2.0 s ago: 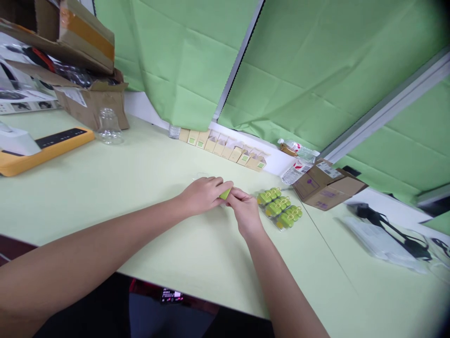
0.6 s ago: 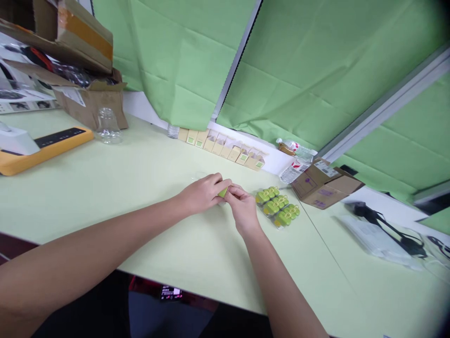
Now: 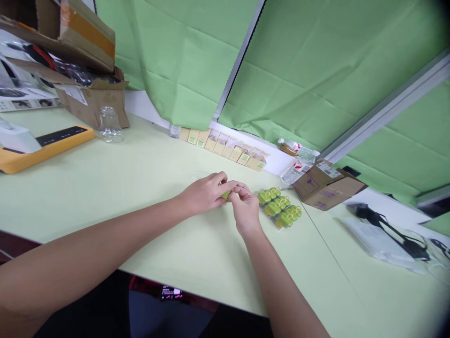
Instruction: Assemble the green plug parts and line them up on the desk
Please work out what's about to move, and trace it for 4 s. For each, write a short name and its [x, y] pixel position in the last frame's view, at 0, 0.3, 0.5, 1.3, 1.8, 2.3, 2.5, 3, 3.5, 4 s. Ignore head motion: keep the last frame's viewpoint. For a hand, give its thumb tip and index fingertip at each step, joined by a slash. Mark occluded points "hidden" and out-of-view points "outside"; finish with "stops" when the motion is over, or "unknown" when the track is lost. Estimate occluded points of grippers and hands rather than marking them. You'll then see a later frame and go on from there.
green plastic plug housing: [226, 195] [226, 195] [226, 194] [226, 196] [221, 183] [215, 180] [216, 181] [216, 183] [219, 184] [221, 189]
left hand: [223, 195]/[233, 188] [223, 195]/[233, 187] [224, 195]/[234, 187] [224, 196]/[235, 186] [224, 190]/[226, 178] [219, 190]/[223, 175] [219, 191]/[223, 176] [218, 192]/[224, 179] [220, 192]/[226, 181] [218, 194]/[228, 186]
right hand: [229, 191]/[226, 192] [229, 192]/[227, 192] [229, 192]/[227, 191] [229, 192]/[227, 192] [235, 186]/[235, 189] [238, 186]/[240, 184] [235, 187]/[237, 185] [232, 186]/[234, 184] [227, 188]/[227, 187] [225, 191]/[224, 188]

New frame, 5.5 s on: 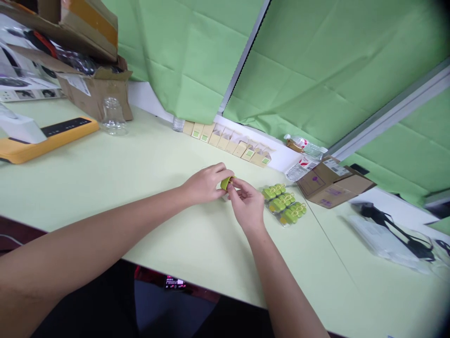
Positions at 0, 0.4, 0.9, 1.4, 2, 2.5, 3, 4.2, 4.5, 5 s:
green plastic plug housing: [226, 183] [226, 185] [226, 185] [231, 184] [235, 182] [234, 185] [229, 172] [225, 175] stops
small white plug insert: [226, 197] [226, 197] [226, 197] [226, 197] [226, 197] [226, 197] [226, 197] [234, 181] [238, 182] [234, 181]
left hand: [225, 187]/[233, 180] [223, 187]/[232, 184] [224, 188]/[233, 182] [232, 191]/[239, 180] [230, 181]/[231, 180] [231, 183]/[229, 182] [228, 169]/[226, 175] [226, 169]/[222, 174] stops
right hand: [230, 186]/[227, 180] [229, 186]/[227, 182] [229, 185]/[225, 183] [233, 182]/[232, 179] [237, 182]/[235, 179] [234, 182]/[235, 182] [232, 185]/[230, 180] [235, 182]/[237, 177] [238, 181]/[239, 178] [232, 183]/[238, 180]

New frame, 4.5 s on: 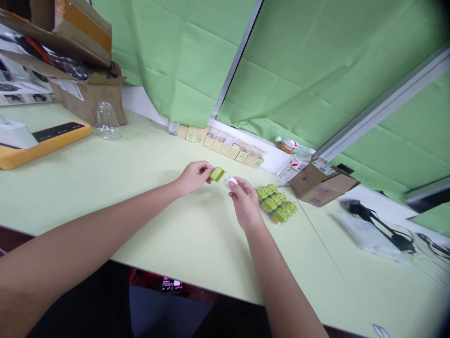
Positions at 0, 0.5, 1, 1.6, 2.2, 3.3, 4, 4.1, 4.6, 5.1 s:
green plastic plug housing: [218, 175] [219, 176] [221, 176] [221, 176] [221, 176] [217, 174] [218, 186] [218, 186] [220, 190] [216, 182]
small white plug insert: [231, 183] [226, 181] [227, 181] [226, 180] [227, 180] [223, 178] [221, 182] [221, 182] [222, 187] [221, 182]
left hand: [217, 169]/[214, 174] [217, 170]/[216, 175] [218, 169]/[217, 174] [219, 170]/[217, 176] [220, 169]/[218, 176] [222, 169]/[218, 176] [221, 192]/[235, 176] [222, 192]/[234, 177] [225, 197]/[238, 180] [225, 196]/[227, 183]
right hand: [231, 181]/[232, 179] [225, 184]/[231, 181] [226, 183]/[231, 179] [224, 184]/[231, 177] [224, 184]/[230, 177] [233, 180]/[235, 176] [228, 184]/[224, 181] stops

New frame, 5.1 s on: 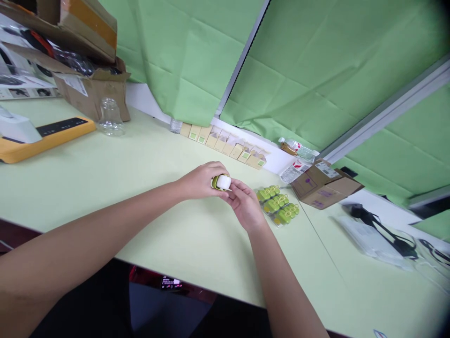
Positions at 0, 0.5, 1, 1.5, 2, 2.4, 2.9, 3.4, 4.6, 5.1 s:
green plastic plug housing: [219, 182] [217, 185] [220, 186] [218, 184] [219, 185] [217, 183] [217, 184] [225, 189] [221, 191] [219, 191]
left hand: [228, 196]/[230, 183] [223, 193]/[224, 183] [219, 190]/[225, 186] [222, 191]/[224, 183] [223, 192]/[224, 183] [223, 191]/[224, 182] [223, 192]/[225, 182] [236, 204]/[239, 180] [217, 205]/[228, 185] [219, 207]/[231, 187]
right hand: [234, 183]/[228, 180] [228, 186]/[225, 180] [214, 193]/[221, 181] [222, 189]/[225, 179] [222, 188]/[222, 182] [229, 186]/[233, 178] [233, 183]/[230, 181] [227, 187]/[222, 185] stops

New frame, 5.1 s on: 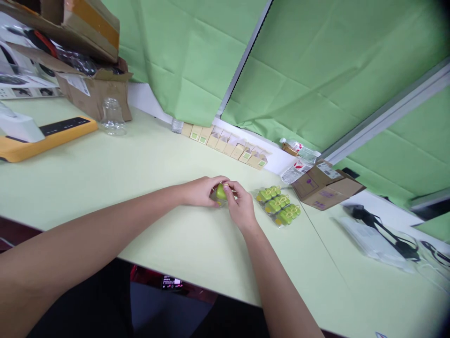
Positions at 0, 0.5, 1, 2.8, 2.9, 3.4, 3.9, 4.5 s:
green plastic plug housing: [221, 192] [218, 195] [219, 193] [219, 195] [220, 194] [219, 194] [221, 196] [242, 194]
clear plastic cover with yellow base: [220, 202] [218, 203] [218, 201] [217, 201] [218, 200] [218, 201] [221, 202] [241, 199]
left hand: [220, 208]/[232, 188] [219, 207]/[230, 189] [223, 198]/[223, 190] unknown
right hand: [227, 186]/[221, 185] [222, 189]/[218, 188] [221, 190]/[221, 191] [221, 190]/[221, 193] [222, 190]/[222, 193] [222, 190]/[222, 193] [226, 190]/[225, 193] [249, 190]/[247, 191]

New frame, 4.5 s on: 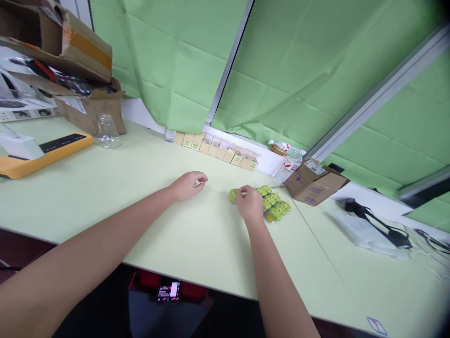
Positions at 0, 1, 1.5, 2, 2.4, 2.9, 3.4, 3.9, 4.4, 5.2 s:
green plastic plug housing: [234, 194] hidden hidden hidden hidden [246, 196] [218, 192] [216, 191] [228, 189] [216, 189]
clear plastic cover with yellow base: [233, 199] hidden hidden hidden hidden [245, 201] [214, 198] [213, 198] [201, 183] [187, 177]
left hand: [205, 184]/[209, 182] [206, 179]/[193, 181] [203, 187]/[192, 187] [208, 176]/[205, 158] [206, 176]/[200, 163] [211, 186]/[197, 191] [200, 188]/[200, 194] [215, 197]/[217, 182] [203, 188]/[205, 175] [218, 197]/[223, 188]
right hand: [240, 190]/[238, 192] [224, 197]/[230, 203] [237, 197]/[237, 201] [247, 198]/[240, 196] [249, 190]/[256, 183] [253, 192]/[250, 193] [224, 187]/[222, 189] [221, 187]/[220, 189] [233, 182]/[234, 186] [218, 189]/[216, 190]

